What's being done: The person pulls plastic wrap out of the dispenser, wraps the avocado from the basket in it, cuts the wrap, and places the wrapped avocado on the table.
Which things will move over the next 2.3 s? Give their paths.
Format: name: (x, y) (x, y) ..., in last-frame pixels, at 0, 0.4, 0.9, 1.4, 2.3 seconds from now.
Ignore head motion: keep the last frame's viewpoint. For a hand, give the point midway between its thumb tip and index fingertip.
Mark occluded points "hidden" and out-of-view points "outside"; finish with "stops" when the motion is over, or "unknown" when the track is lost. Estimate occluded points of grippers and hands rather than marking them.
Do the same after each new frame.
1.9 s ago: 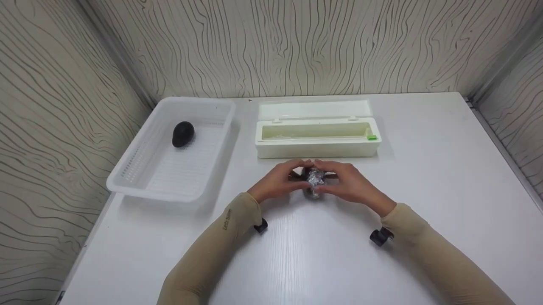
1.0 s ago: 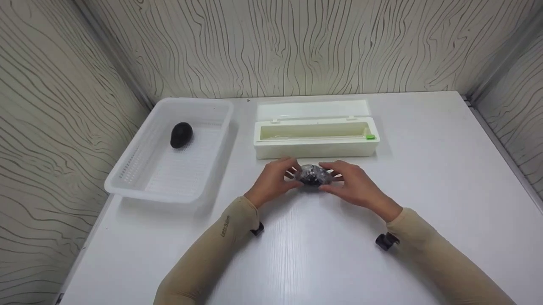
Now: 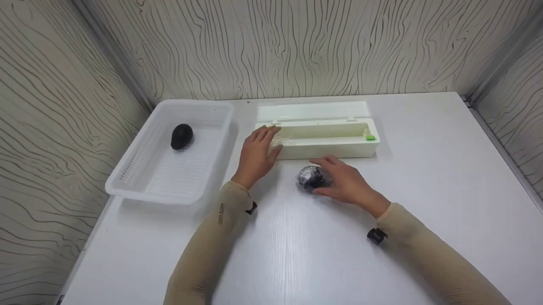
avocado wrapped in plastic: (311, 178) (310, 178) (310, 179) (318, 170) (404, 122)
right hand: (317, 184) (313, 185) (313, 187) (321, 178) (405, 127)

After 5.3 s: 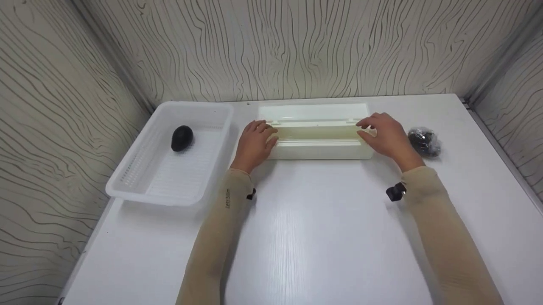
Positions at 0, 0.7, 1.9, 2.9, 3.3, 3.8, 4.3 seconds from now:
left hand: (284, 141) (282, 148) (292, 147) (305, 141) (291, 139) (296, 140) (297, 141)
right hand: (366, 137) (363, 146) (350, 148) (352, 139) stops

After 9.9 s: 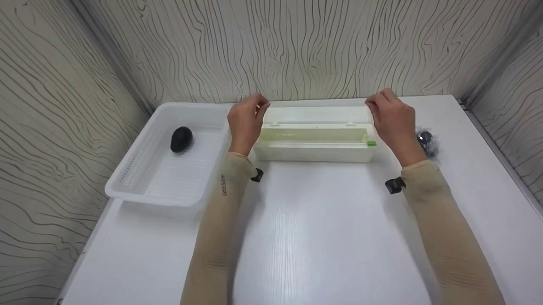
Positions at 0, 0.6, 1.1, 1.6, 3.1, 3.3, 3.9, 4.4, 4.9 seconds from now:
clear plastic wrap sheet: (316, 119) (317, 117) (317, 118) (317, 123) (315, 166) (315, 170) stops
left hand: (274, 111) (272, 106) (271, 108) (271, 114) (270, 192) (270, 196) (269, 200) (280, 196) (283, 194)
right hand: (375, 109) (379, 105) (381, 109) (383, 119) (375, 195) (373, 200) (371, 212) stops

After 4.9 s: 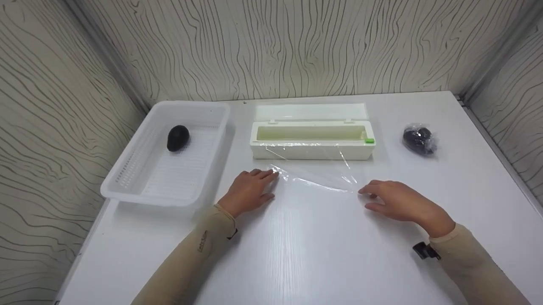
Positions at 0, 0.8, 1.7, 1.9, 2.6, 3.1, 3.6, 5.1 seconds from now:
clear plastic wrap sheet: (314, 169) (314, 166) (312, 154) (312, 148) (314, 139) (313, 132) (314, 127) (318, 186)
left hand: (282, 193) (269, 163) (271, 149) (270, 144) (269, 132) (268, 125) (266, 118) (269, 201)
right hand: (371, 209) (370, 163) (368, 151) (368, 148) (371, 134) (374, 125) (379, 117) (380, 195)

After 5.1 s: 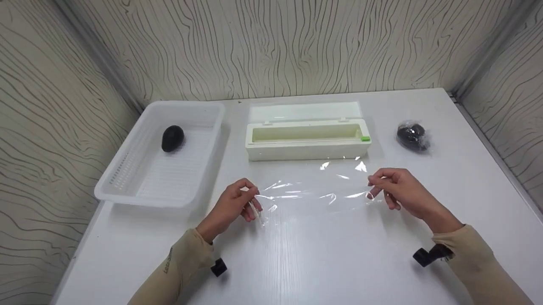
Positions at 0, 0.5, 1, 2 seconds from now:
left hand: (265, 200) (271, 217) (265, 214) (270, 161)
right hand: (375, 191) (371, 207) (374, 184) (359, 159)

